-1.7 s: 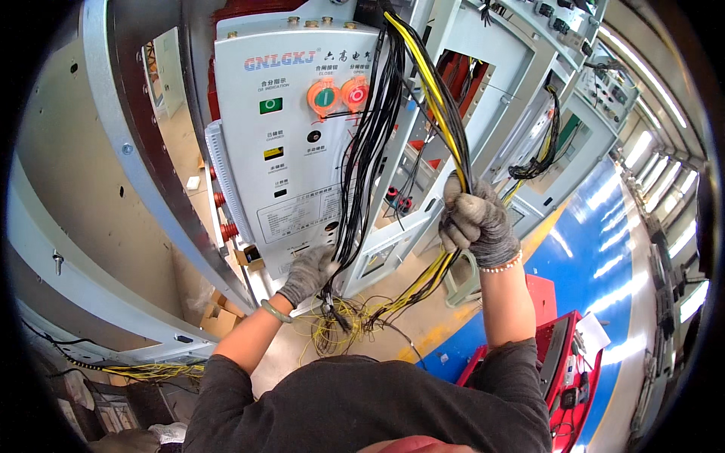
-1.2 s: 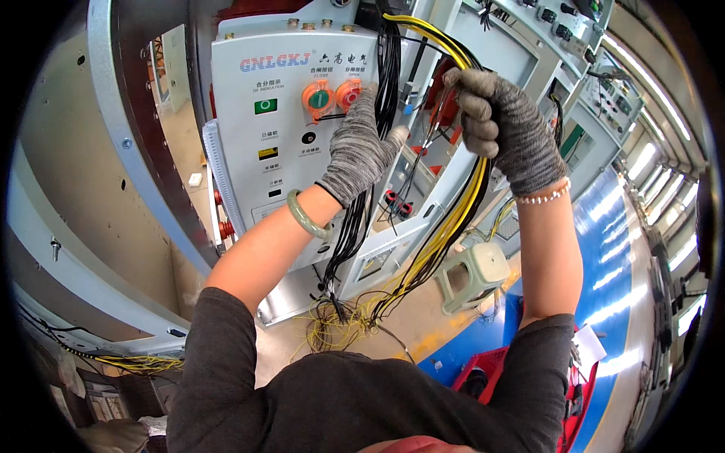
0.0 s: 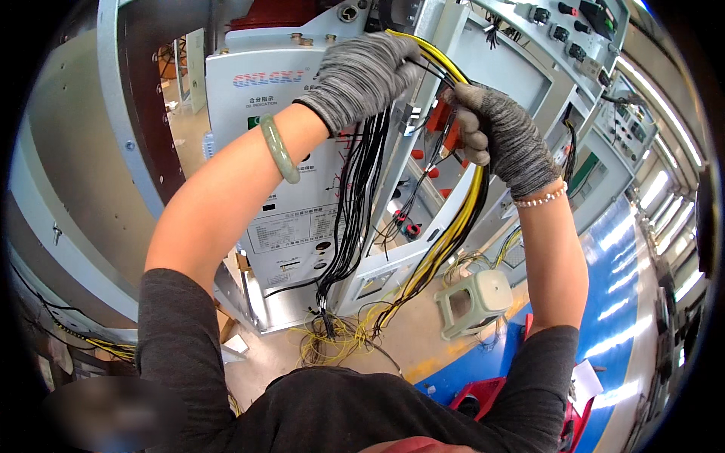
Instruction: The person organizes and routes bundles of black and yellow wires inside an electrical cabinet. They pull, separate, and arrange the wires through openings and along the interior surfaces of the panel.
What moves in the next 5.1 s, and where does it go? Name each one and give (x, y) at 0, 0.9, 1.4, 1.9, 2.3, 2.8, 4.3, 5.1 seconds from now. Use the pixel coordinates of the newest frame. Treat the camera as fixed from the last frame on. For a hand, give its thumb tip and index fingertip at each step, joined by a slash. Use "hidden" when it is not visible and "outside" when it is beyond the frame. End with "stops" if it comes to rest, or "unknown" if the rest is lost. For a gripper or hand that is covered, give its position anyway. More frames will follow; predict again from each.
black wire bundle: (360, 187) (351, 195) (392, 197) (399, 195) (388, 202) (348, 208) (374, 208) (362, 191)
yellow and black wire bundle: (471, 198) (392, 201) (427, 193) (438, 191) (426, 197) (390, 207) (433, 193) (415, 181)
left hand: (411, 72)/(409, 57) (347, 122)/(357, 110) (377, 136)/(385, 126) (402, 138)/(401, 118) (430, 138)/(431, 130) (383, 93)/(388, 104) (437, 117)/(426, 98) (404, 33)/(405, 47)
right hand: (460, 89)/(446, 100) (375, 102)/(380, 114) (418, 75)/(410, 89) (434, 60)/(420, 68) (424, 85)/(413, 85) (391, 76)/(391, 91) (408, 50)/(416, 69) (394, 65)/(403, 74)

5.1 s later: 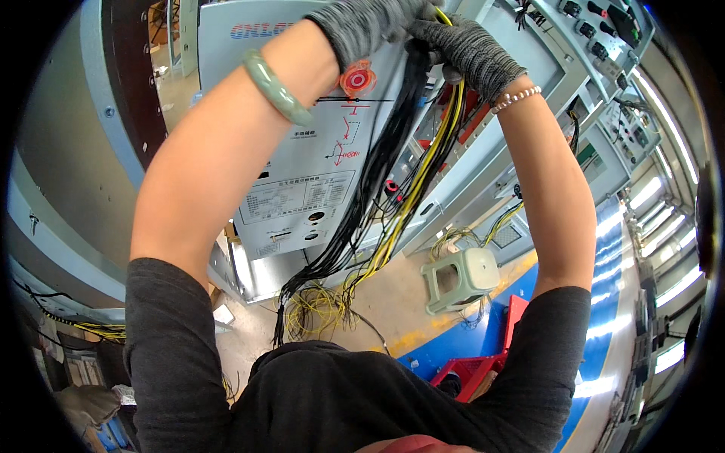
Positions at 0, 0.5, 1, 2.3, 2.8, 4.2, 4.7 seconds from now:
black wire bundle: (379, 164) (372, 175) (374, 175) (239, 169) (181, 46) outside (189, 18)
yellow and black wire bundle: (433, 159) (450, 161) (434, 165) (412, 175) (420, 138) (413, 113) (415, 101)
left hand: (441, 3)/(439, 18) (484, 81)/(466, 65) (424, 81)/(400, 62) (236, 208)/(234, 193) outside outside outside
right hand: (424, 34)/(432, 45) (443, 9)/(442, 24) (443, 14)/(447, 28) (440, 27)/(451, 32) (434, 26)/(423, 1) (389, 12)/(404, 5) (386, 4)/outside

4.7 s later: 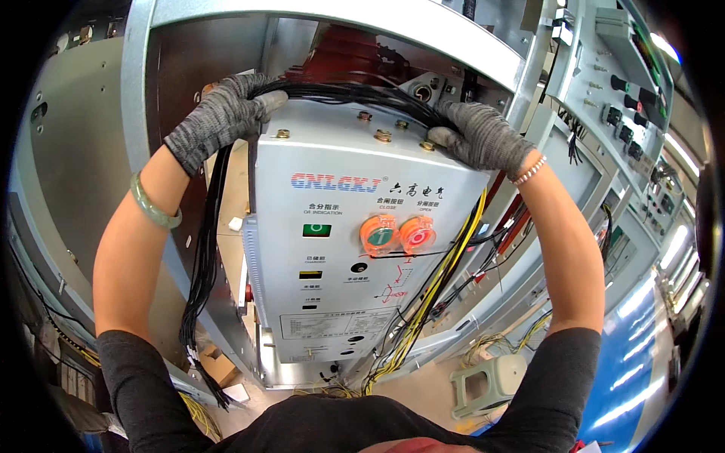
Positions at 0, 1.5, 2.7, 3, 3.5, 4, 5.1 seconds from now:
black wire bundle: (229, 127) (240, 109) (234, 191) (237, 197) (214, 160) (252, 124) (226, 203)
yellow and black wire bundle: (459, 243) (451, 259) (444, 271) (460, 262) (450, 258) (455, 257) (454, 263)
left hand: (284, 99)/(278, 99) (334, 71)/(302, 91) (313, 69)/(294, 84) (306, 74)/(301, 76) (299, 106)/(319, 79) (361, 128)/(393, 101) (428, 107)/(432, 99)
right hand: (434, 134)/(441, 122) (423, 131)/(442, 129) (432, 123)/(427, 106) (466, 107)/(460, 93) (448, 130)/(445, 117) (486, 135)/(480, 122) (459, 140)/(465, 137)

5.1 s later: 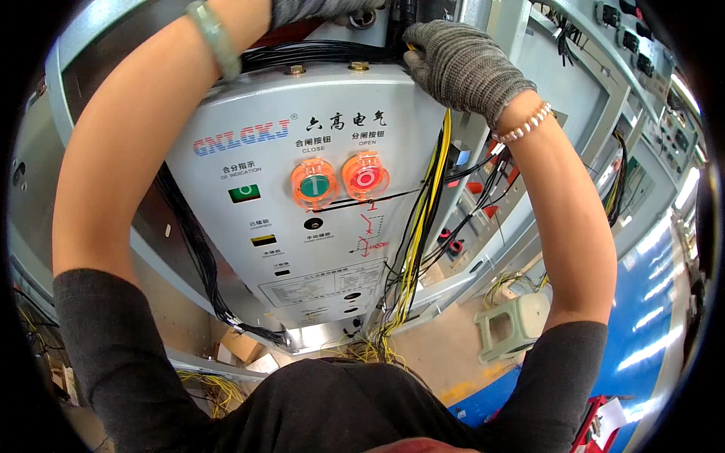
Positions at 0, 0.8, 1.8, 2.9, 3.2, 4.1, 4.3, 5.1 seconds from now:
black wire bundle: (170, 187) (238, 344) (197, 267) (182, 232) (183, 237) (163, 168) (159, 127) (168, 127)
yellow and black wire bundle: (427, 204) (432, 176) (426, 175) (427, 204) (428, 202) (429, 191) (426, 193) (425, 209)
left hand: (363, 27)/(372, 18) (397, 8)/(372, 1) (374, 29)/(363, 29) (371, 58)/(363, 49) (361, 61)/(359, 50) (297, 56)/(296, 48) (279, 64)/(289, 46) (272, 54)/(286, 35)
right hand: (410, 55)/(421, 52) (395, 58)/(397, 56) (399, 57)/(391, 50) (404, 49)/(410, 43) (401, 46)/(403, 38) (406, 46)/(400, 40) (396, 47)/(392, 43) (378, 51)/(381, 46)

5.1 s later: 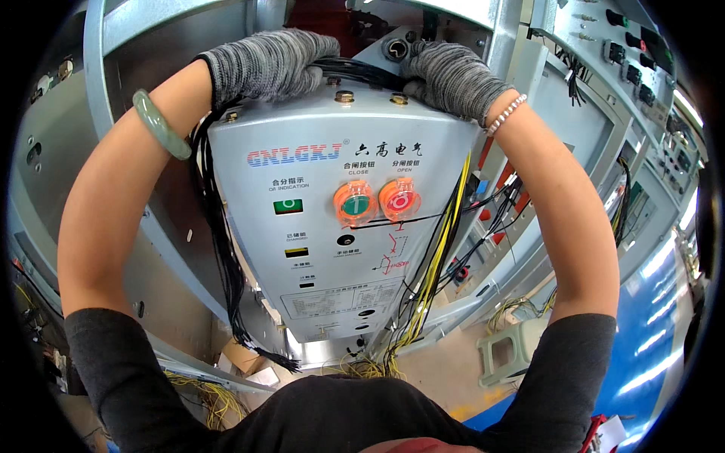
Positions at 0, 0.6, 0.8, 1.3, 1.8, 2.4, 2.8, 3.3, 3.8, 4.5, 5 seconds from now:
black wire bundle: (204, 136) (204, 131) (192, 122) (204, 119) (189, 174) (209, 151) (211, 167) (224, 207) (238, 226) (233, 174) (241, 238)
yellow and black wire bundle: (445, 232) (449, 238) (453, 237) (454, 239) (457, 241) (465, 224) (444, 263) stops
left hand: (314, 78)/(326, 60) (321, 67)/(347, 45) (298, 49)/(323, 32) (304, 39)/(324, 24) (247, 96)/(294, 65) (224, 111)/(277, 79) (236, 112)/(250, 83) (223, 92)/(246, 102) (263, 86)/(255, 80) (235, 192)/(224, 174) (261, 317)/(264, 309)
right hand: (409, 84)/(411, 79) (385, 74)/(407, 64) (385, 74)/(408, 65) (371, 82)/(413, 74) (381, 79)/(408, 66) (364, 75)/(385, 58) (272, 89)/(281, 81) (256, 89)/(273, 82) (263, 85)/(278, 72) (283, 58)/(283, 52) (283, 56)/(280, 64)

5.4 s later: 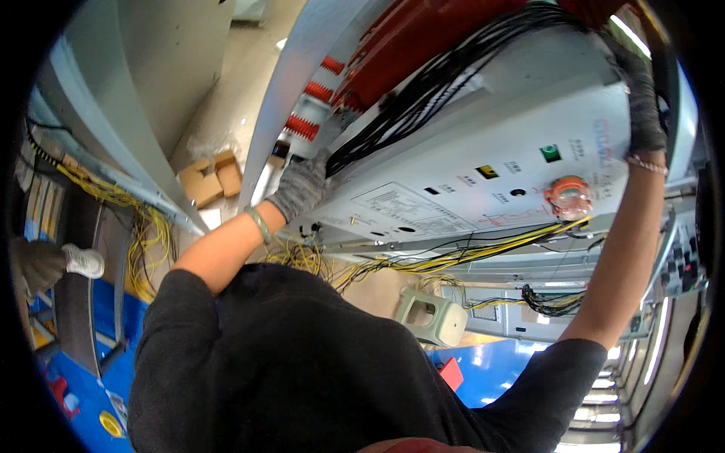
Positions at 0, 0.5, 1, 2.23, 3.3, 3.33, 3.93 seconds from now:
black wire bundle: (436, 85) (482, 25) (545, 19) (428, 161) (493, 126) (498, 129) (506, 99)
yellow and black wire bundle: (498, 247) (498, 247) (498, 247) (498, 247) (543, 226) (544, 228) (567, 241)
left hand: (332, 179)/(322, 150) (395, 163)/(396, 89) (623, 82)/(619, 64) (619, 139)/(611, 105) (636, 148)/(624, 139) (637, 149)/(625, 141) (622, 153)/(616, 135)
right hand: (600, 54)/(594, 34) (580, 36)/(575, 30) (661, 172)/(656, 158) (593, 207)/(602, 193) (611, 208)/(611, 201) (612, 208)/(612, 202) (631, 215)/(616, 206)

